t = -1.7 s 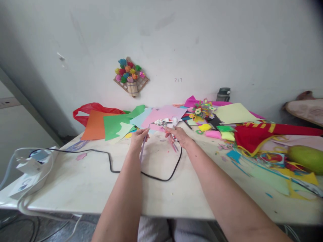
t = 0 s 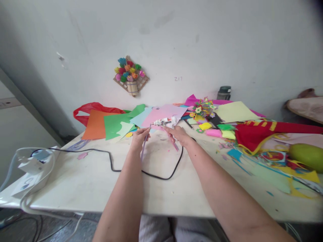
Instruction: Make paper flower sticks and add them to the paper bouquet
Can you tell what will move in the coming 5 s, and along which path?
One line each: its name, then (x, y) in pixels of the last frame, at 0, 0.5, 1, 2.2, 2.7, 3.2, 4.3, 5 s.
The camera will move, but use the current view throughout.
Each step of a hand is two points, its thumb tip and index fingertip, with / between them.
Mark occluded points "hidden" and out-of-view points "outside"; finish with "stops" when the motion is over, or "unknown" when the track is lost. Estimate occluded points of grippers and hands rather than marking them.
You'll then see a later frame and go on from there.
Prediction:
lavender paper stick: (144, 147) (143, 147) (143, 147) (152, 147) (157, 147) (157, 147) stops
white hot glue gun: (167, 122) (168, 122) (169, 121) (144, 142) stops
left hand: (150, 128)/(151, 130) (150, 129)/(151, 130) (149, 128)/(150, 128) (160, 126)/(160, 127) (166, 128)/(165, 131) stops
right hand: (165, 127)/(170, 133) (165, 126)/(170, 133) (165, 126)/(169, 132) (190, 126)/(189, 127) (203, 128)/(202, 130) unknown

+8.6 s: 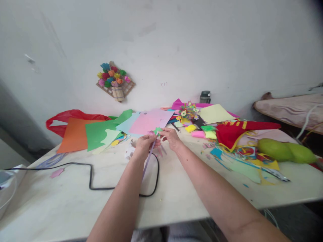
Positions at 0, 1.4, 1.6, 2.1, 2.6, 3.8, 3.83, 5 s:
lavender paper stick: (149, 157) (156, 148) (160, 146) (159, 145) (160, 144) (158, 141) (157, 141) (145, 136)
green paper flower: (158, 131) (161, 117) (165, 116) (164, 116) (166, 115) (163, 113) (162, 113) (145, 109)
left hand: (159, 137)/(157, 138) (161, 124)/(161, 124) (164, 123)/(165, 123) (164, 123)/(165, 123) (165, 122)/(166, 122) (162, 120)/(163, 120) (162, 120)/(163, 119) (145, 117)/(147, 115)
right hand: (159, 132)/(158, 132) (193, 122)/(191, 123) (194, 127)/(191, 123) (190, 130)/(187, 125) (201, 125)/(200, 126) (192, 121)/(198, 119) (191, 120)/(197, 119) (172, 115)/(174, 113)

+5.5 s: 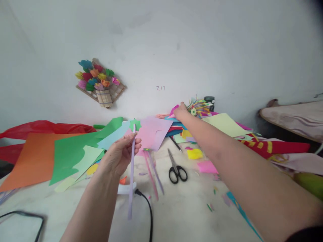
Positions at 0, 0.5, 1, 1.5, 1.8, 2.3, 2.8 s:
lavender paper stick: (132, 171) (135, 173) (143, 177) (147, 177) stops
green paper flower: (135, 125) (139, 124) (148, 127) (153, 130) stops
paper bouquet in pink cone: (197, 108) (185, 117) (169, 129) stops
black smartphone: (205, 136) (205, 136) (201, 137) (204, 136) (200, 133) (193, 131) (193, 134)
left hand: (134, 137)/(137, 134) (138, 137)/(140, 134) (148, 140)/(150, 137) (153, 142)/(155, 139) stops

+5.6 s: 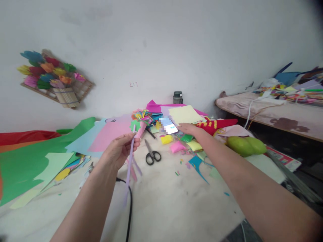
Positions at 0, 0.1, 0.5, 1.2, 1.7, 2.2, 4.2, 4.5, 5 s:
lavender paper stick: (129, 167) (129, 167) (129, 167) (130, 166) (130, 166) (131, 170) (134, 168) stops

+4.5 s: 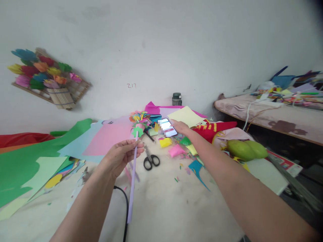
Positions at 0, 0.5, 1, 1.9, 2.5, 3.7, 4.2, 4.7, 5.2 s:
lavender paper stick: (133, 176) (133, 177) (132, 176) (122, 181) (121, 195) (123, 202) (120, 204) (113, 212) (112, 220)
green paper flower: (138, 132) (137, 132) (136, 131) (125, 142) (128, 147) (126, 152) (128, 148) (127, 155) (127, 157)
left hand: (138, 144)/(139, 142) (138, 144)/(139, 142) (136, 144)/(137, 142) (124, 156)/(127, 153) (126, 160)/(128, 158) (127, 162)/(128, 162) (130, 164)/(126, 169) (129, 164)/(127, 164) (128, 163)/(130, 162)
right hand: (171, 125)/(170, 120) (171, 126)/(170, 121) (173, 122)/(172, 118) (129, 152)/(126, 156) (127, 154)/(124, 156) (128, 157)/(122, 160) (135, 151)/(133, 141) (133, 153)/(127, 151) (134, 155)/(125, 156)

